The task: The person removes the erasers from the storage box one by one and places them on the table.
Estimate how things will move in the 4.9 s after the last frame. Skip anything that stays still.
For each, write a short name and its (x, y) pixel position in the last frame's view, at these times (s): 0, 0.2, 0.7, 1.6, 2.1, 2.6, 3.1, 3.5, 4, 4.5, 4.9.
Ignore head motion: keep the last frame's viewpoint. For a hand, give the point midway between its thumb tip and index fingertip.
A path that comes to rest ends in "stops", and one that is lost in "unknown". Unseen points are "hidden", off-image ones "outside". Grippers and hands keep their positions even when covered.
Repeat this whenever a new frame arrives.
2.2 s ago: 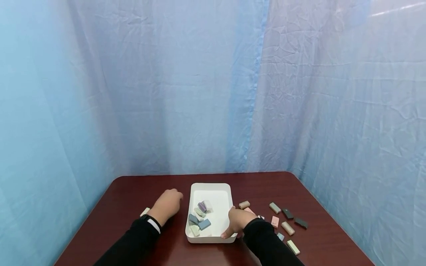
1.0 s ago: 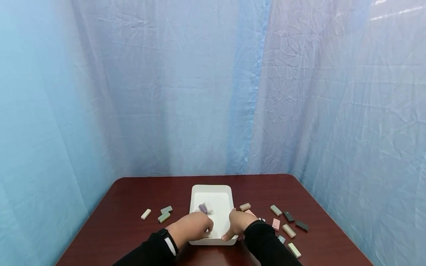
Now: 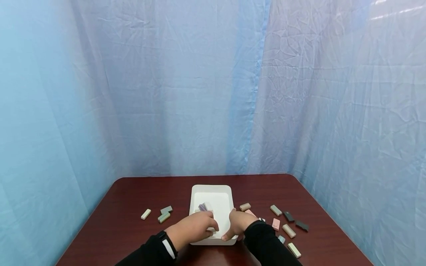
left hand: (216, 232) (215, 232) (208, 218) (186, 208) (185, 209) unknown

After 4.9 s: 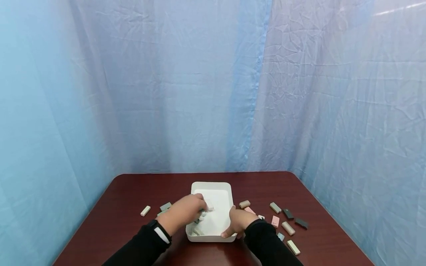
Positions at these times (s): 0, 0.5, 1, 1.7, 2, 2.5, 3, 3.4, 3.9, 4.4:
pale green eraser: (198, 231) (198, 231) (198, 231) (198, 231) (198, 231) (198, 231) (205, 231) (210, 230) (190, 213) (173, 198)
left hand: (205, 212) (167, 216) (161, 220) (162, 219) (174, 216) (203, 230) (208, 233) (214, 233) (208, 216) (177, 197)

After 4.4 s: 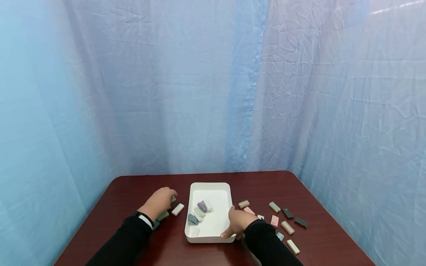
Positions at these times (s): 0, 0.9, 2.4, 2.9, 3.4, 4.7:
pale green eraser: (172, 199) hidden (161, 205) stops
left hand: (176, 198) (166, 203) (198, 225) (201, 221) unknown

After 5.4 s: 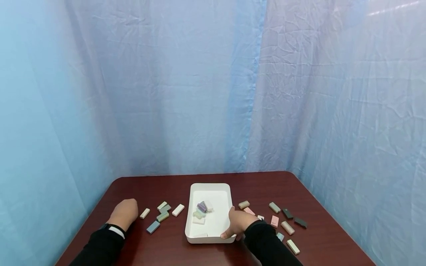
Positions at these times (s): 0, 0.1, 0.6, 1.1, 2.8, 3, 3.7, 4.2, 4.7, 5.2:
left hand: (135, 211) (136, 211) (136, 211) (191, 209) (206, 221) (203, 215) (174, 228) (174, 230) (190, 214) (205, 224)

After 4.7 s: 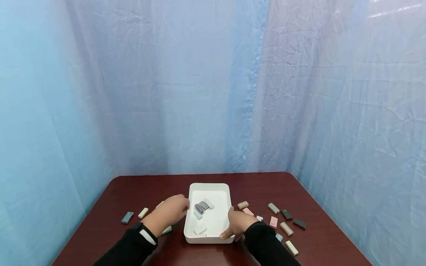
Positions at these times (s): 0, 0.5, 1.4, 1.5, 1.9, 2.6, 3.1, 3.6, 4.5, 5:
left hand: (189, 213) (204, 224) (206, 231) (206, 231) (204, 224) (160, 223) (160, 229) (161, 232) (162, 234) (202, 211)

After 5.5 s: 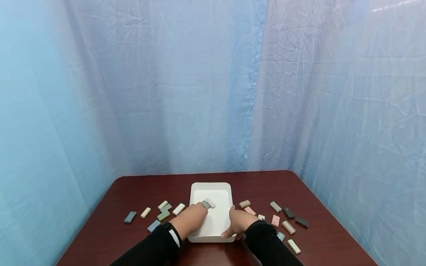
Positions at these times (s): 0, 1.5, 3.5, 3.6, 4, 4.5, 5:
purple eraser: (199, 211) (199, 211) (199, 211) (199, 211) (199, 211) (204, 218) (205, 225)
left hand: (211, 213) (174, 215) unknown

